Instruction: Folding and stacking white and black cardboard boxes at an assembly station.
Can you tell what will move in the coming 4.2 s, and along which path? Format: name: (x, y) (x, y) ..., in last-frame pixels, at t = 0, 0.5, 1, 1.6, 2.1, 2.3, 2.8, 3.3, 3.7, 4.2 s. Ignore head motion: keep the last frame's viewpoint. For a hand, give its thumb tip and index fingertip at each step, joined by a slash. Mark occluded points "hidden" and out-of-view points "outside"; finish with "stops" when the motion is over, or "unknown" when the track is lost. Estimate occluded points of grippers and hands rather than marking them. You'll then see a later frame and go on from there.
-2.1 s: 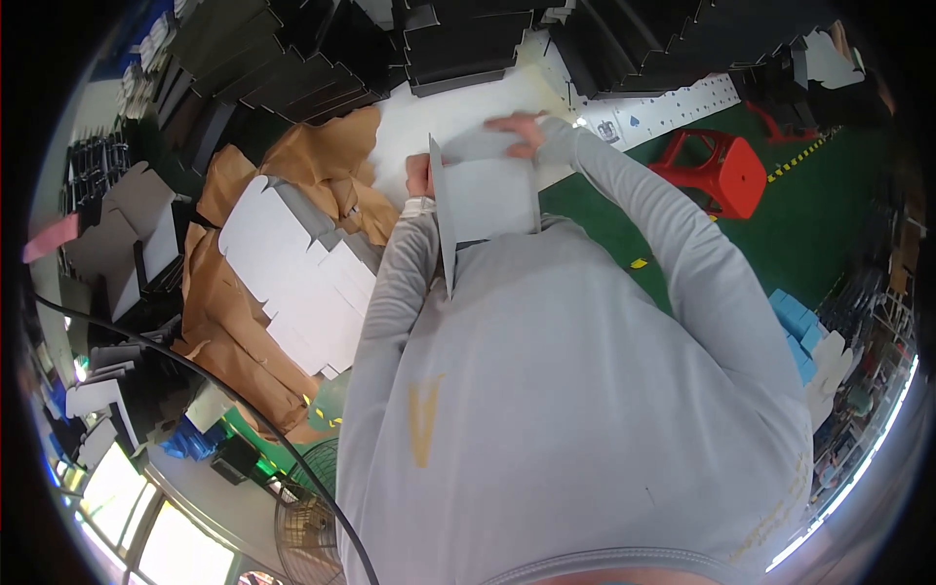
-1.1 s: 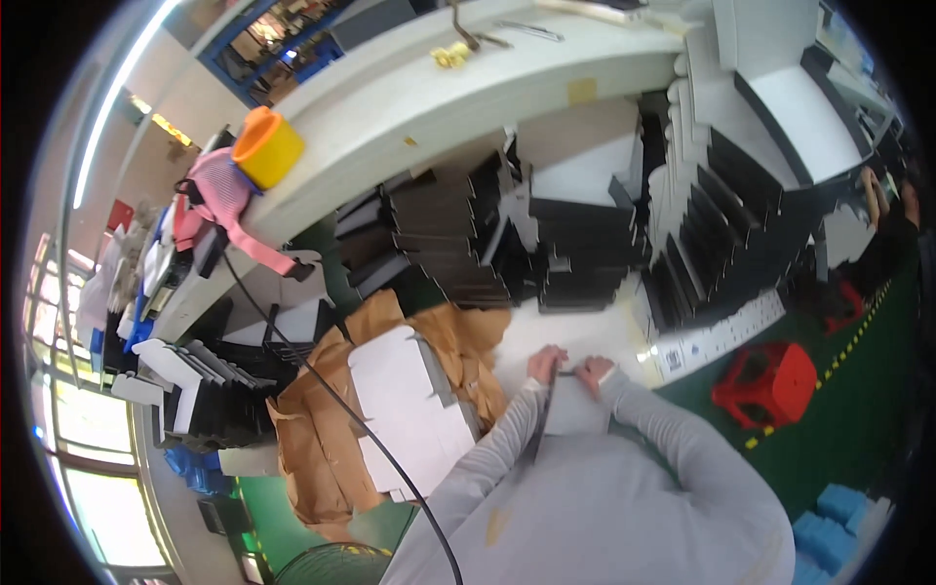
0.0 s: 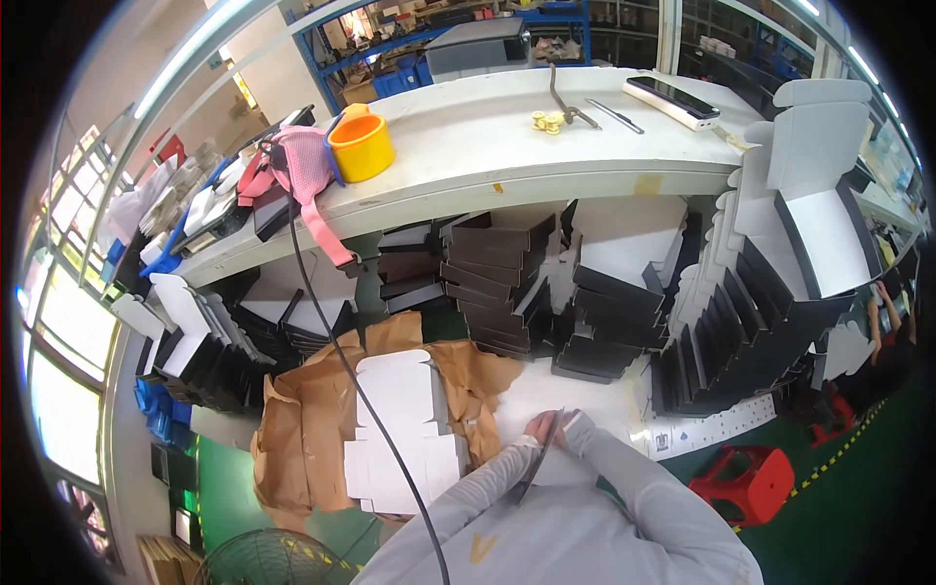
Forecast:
black and white cardboard box: (557, 467) (562, 459) (547, 455) (530, 428) (502, 422) (493, 427) (544, 421) (554, 419) (512, 419) (378, 307)
left hand: (550, 415)/(557, 413) (547, 414)/(555, 415) (607, 451)/(615, 452) (465, 415)/(481, 408) (474, 438)/(466, 421) (477, 440)/(471, 416) (502, 429)/(509, 435) (508, 455)/(504, 440) (476, 449)/(463, 424) (361, 341)/(357, 338)
right hand: (548, 433)/(554, 426) (590, 446)/(592, 444) (581, 440)/(580, 435) (602, 414)/(606, 406) (552, 442)/(556, 424) (542, 461)/(551, 423) (586, 450)/(581, 432) (590, 444)/(592, 423) (556, 459)/(558, 433) (550, 467)/(550, 460)

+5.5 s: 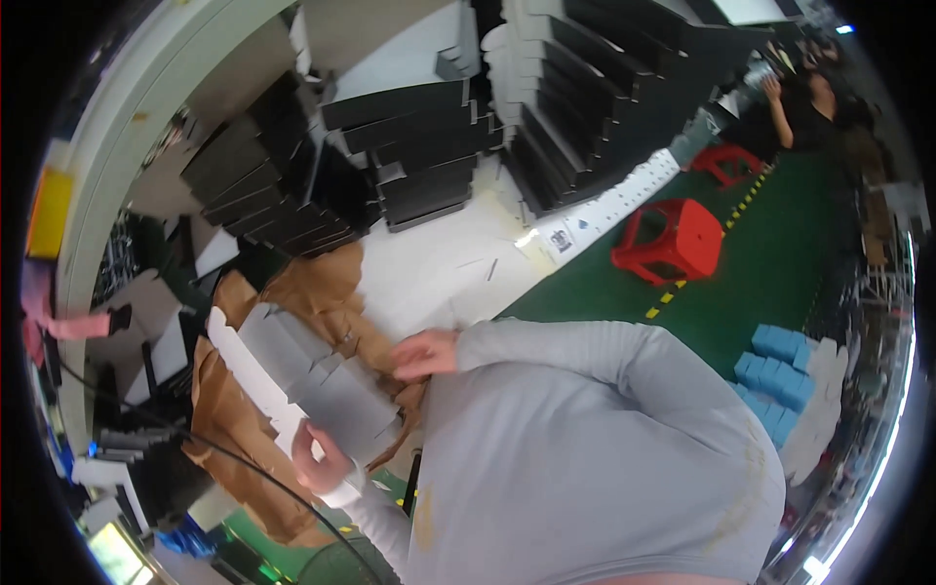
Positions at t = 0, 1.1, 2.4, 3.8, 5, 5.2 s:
black and white cardboard box: (263, 388) (477, 274) (458, 308) (463, 315) (449, 316) (444, 320)
left hand: (315, 428)/(309, 424) (457, 323)/(438, 295) (419, 301)/(410, 290) (411, 301)/(407, 303) (438, 277)/(434, 266) (434, 284)/(427, 272)
right hand: (407, 378)/(398, 360) (499, 316)/(500, 297) (463, 259)/(456, 246) (445, 236)/(436, 249) (436, 255)/(437, 260) (431, 258)/(433, 266)

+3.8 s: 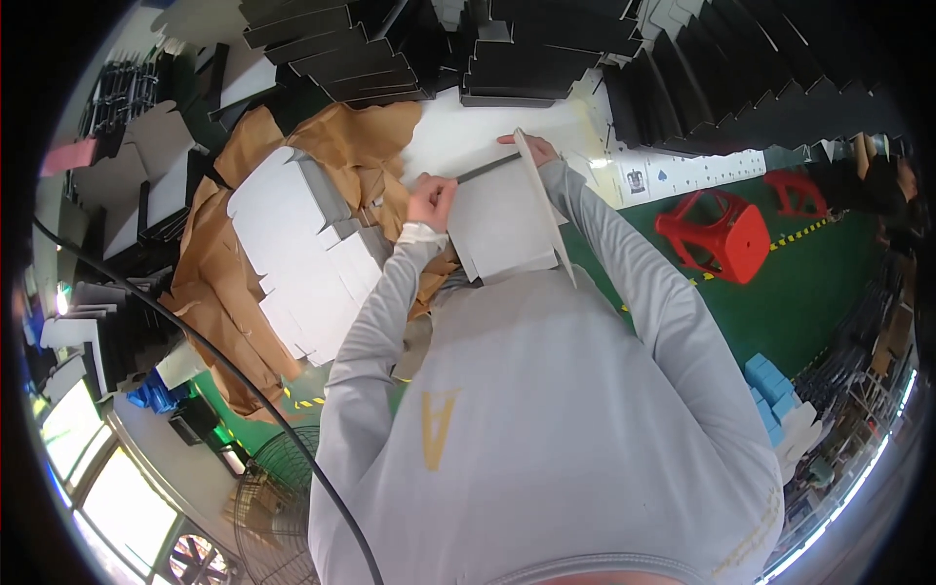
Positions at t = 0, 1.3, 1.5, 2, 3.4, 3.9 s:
black and white cardboard box: (506, 219) (488, 217) (484, 220) (475, 219) (490, 183) (496, 207)
left hand: (457, 186)/(451, 187) (486, 173)/(484, 160) (483, 178)/(478, 163) (457, 176)/(450, 174) (424, 177)/(410, 144) (454, 281)/(448, 250)
right hand: (517, 131)/(500, 141) (498, 148)/(495, 154) (493, 149)/(490, 158) (496, 158)/(495, 158) (535, 145)/(529, 138) (550, 189)/(559, 198)

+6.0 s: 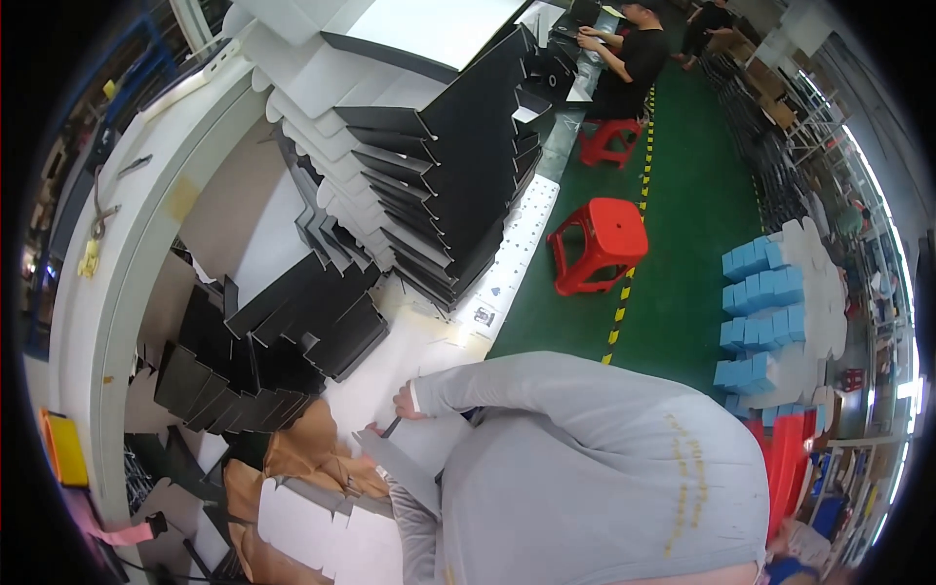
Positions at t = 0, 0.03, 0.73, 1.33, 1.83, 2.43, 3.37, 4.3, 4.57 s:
black and white cardboard box: (421, 449) (420, 448) (420, 453) (422, 446) (418, 458) (420, 443) (432, 423) (584, 124) hidden
left hand: (361, 367)/(358, 367) (360, 367)/(358, 366) (366, 380)/(364, 379) (378, 387)/(377, 386) (376, 392)/(374, 391) (391, 413)/(389, 412) (414, 445)/(412, 444) (421, 446)/(420, 449) (426, 441)/(423, 446)

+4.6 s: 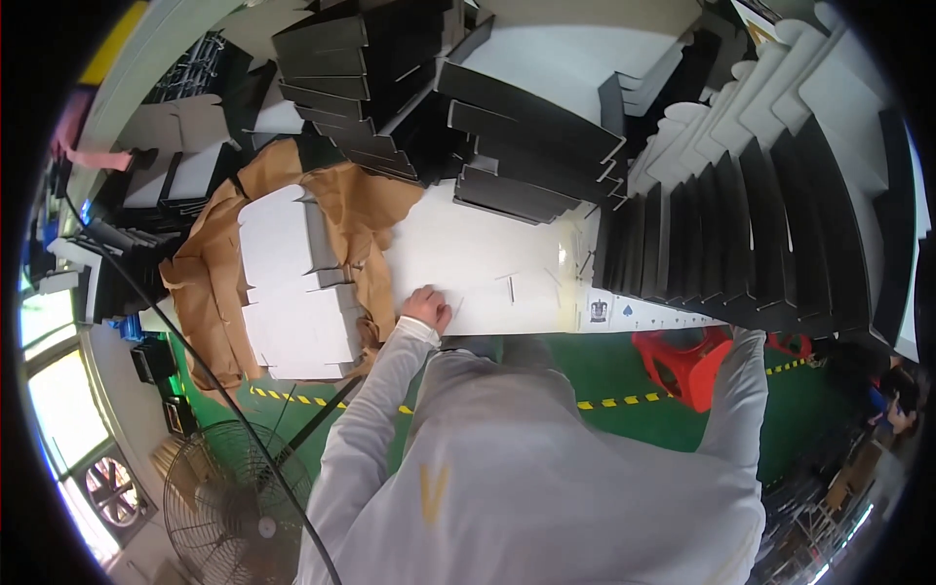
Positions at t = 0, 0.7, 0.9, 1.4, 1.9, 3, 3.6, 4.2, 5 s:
black and white cardboard box: (295, 285) (295, 285) (295, 285) (286, 274) (249, 250) (498, 301) (463, 305) (473, 319) (475, 317)
left hand: (443, 308)/(437, 307) (434, 304)/(435, 291) (381, 260)/(367, 241) (332, 277)/(295, 269) (303, 296)/(284, 267) (473, 335)/(475, 305) (453, 301)/(417, 272) (458, 289)/(459, 269) (461, 264)/(469, 227)
right hand: (739, 273)/(742, 271) (695, 324)/(699, 319) (539, 353)/(534, 346) (464, 312)/(471, 313) (373, 323)/(376, 283) (524, 341)/(531, 326) (502, 345)/(511, 318) (532, 279)/(532, 265) (535, 266)/(526, 267)

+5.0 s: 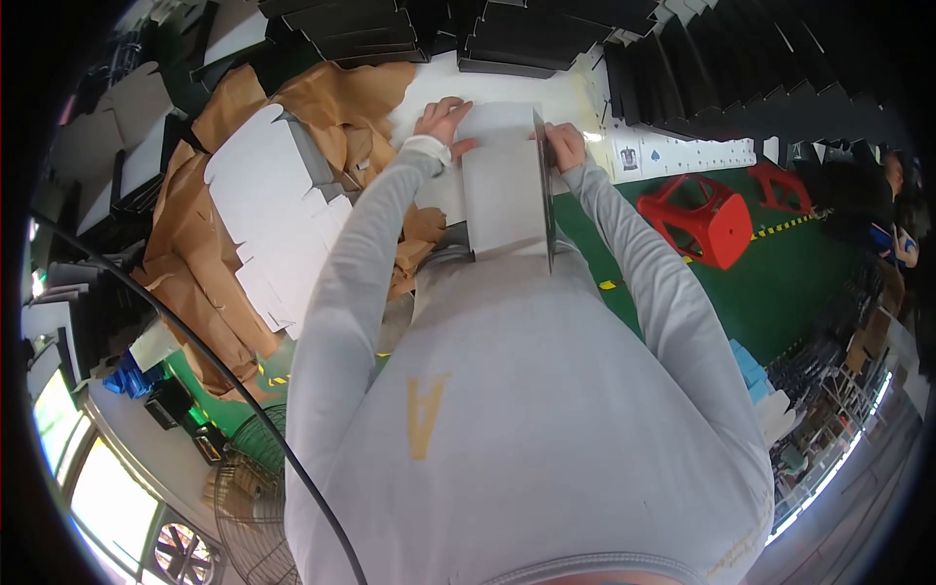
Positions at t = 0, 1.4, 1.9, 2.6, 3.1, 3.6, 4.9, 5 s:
black and white cardboard box: (505, 190) (494, 200) (500, 206) (494, 209) (487, 166) (474, 174) (469, 200) (479, 196)
left hand: (470, 144)/(470, 103) (481, 147)/(477, 137) (483, 149)/(479, 149) (479, 150)/(472, 152) (444, 245)/(440, 223) (419, 115)/(424, 109) (438, 130)/(454, 123) (450, 131)/(465, 123)
right hand: (550, 130)/(538, 136) (531, 100)/(532, 128) (519, 105)/(521, 131) (503, 104)/(505, 128) (575, 168)/(588, 185) (528, 186)/(540, 170) (506, 189)/(499, 160) (508, 182)/(505, 158)

